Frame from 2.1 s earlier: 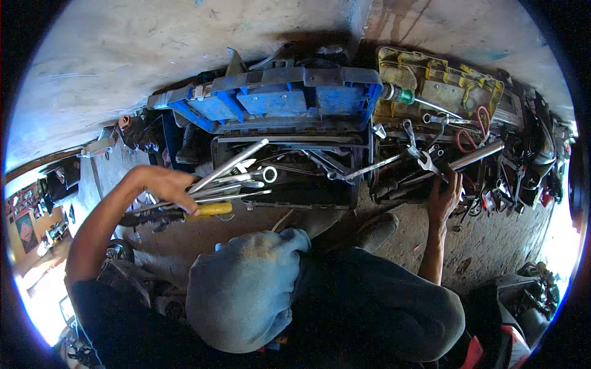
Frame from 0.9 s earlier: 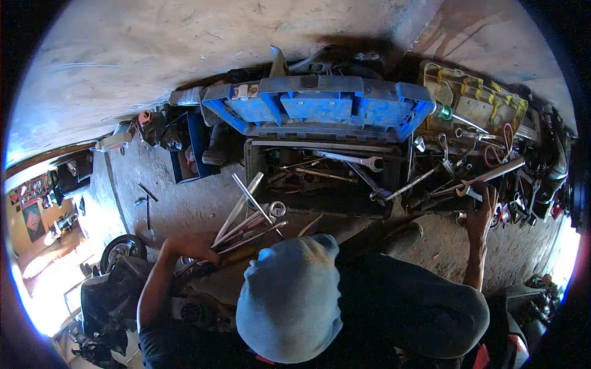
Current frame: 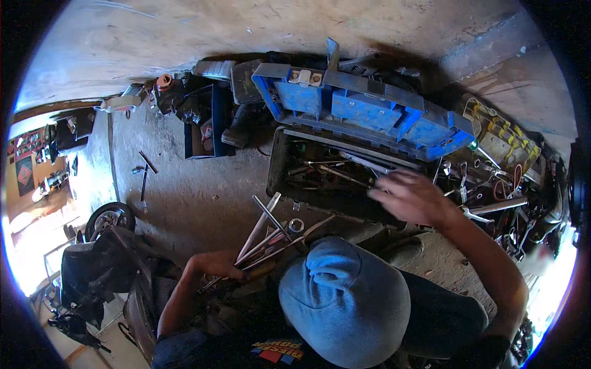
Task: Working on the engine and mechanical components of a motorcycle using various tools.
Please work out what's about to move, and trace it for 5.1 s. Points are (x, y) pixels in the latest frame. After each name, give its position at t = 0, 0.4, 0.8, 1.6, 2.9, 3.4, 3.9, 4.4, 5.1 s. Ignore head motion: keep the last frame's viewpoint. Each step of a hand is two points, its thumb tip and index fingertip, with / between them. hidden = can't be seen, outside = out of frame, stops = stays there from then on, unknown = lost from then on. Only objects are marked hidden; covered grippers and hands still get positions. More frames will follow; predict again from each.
bunch of wrenches and hand tools: (261, 247) (267, 248) (270, 245) (244, 234) (335, 164) (340, 168) (416, 200) (416, 200) hidden
red-handled pliers: hidden hidden (314, 173) (465, 189) (501, 241) (475, 255) (496, 287) (507, 294) (535, 325)
left hand: (244, 280)/(248, 267) (250, 281)/(254, 271) (252, 283)/(255, 269) (226, 272)/(227, 258) (307, 182)/(316, 146) (318, 189)/(312, 148) (519, 239)/(506, 221) (515, 294)/(510, 285) unknown
right hand: (387, 203)/(374, 192) (323, 190)/(314, 178) (320, 188)/(309, 176) (465, 195)/(473, 182) (498, 229)/(510, 237) (472, 251)/(475, 252) (494, 282)/(511, 271) (478, 313)/(519, 288) (537, 296)/(538, 297)

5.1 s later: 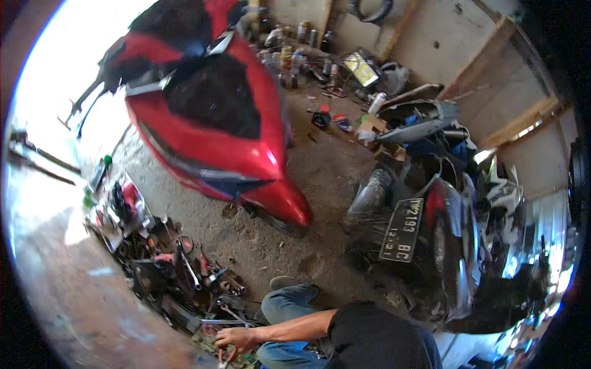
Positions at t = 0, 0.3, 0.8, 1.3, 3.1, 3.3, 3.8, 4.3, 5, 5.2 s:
red-handled pliers: (226, 354) outside outside (328, 287) hidden hidden hidden hidden hidden hidden
left hand: outside outside outside (340, 276)/(335, 286) (300, 358)/(292, 345) (292, 365)/(277, 353) (299, 360)/(283, 358) (308, 358)/(286, 344) (306, 352)/(285, 342) (310, 353)/(292, 345)
right hand: (232, 358)/(221, 347) outside outside (421, 322)/(393, 309) (462, 221)/(456, 228) (453, 224)/(448, 231) (455, 231)/(449, 237) (455, 233)/(450, 241) (412, 278)/(406, 279) (413, 287)/(407, 287)

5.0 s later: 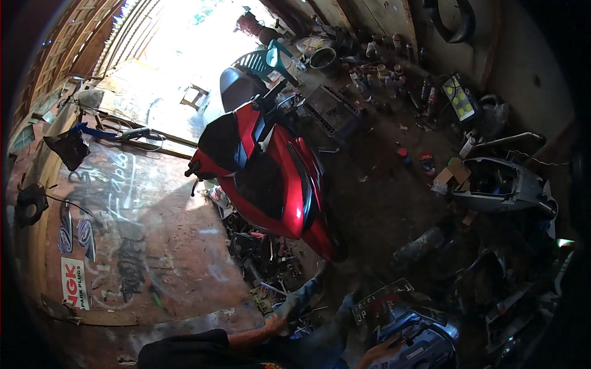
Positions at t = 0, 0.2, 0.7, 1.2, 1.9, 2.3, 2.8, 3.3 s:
left hand: (284, 327)/(282, 316) (286, 330)/(285, 320) (274, 332)/(279, 330) (300, 313)/(304, 310) (318, 289)/(319, 287) (321, 276)/(322, 274) (313, 286)/(313, 283) (292, 309)/(295, 305)
right hand: (397, 338)/(396, 335) (405, 344)/(404, 341) (387, 336)/(388, 336) (388, 339)/(385, 343) (386, 344)/(383, 347) (382, 354)/(378, 355) (395, 336)/(396, 336) (424, 314)/(430, 311)

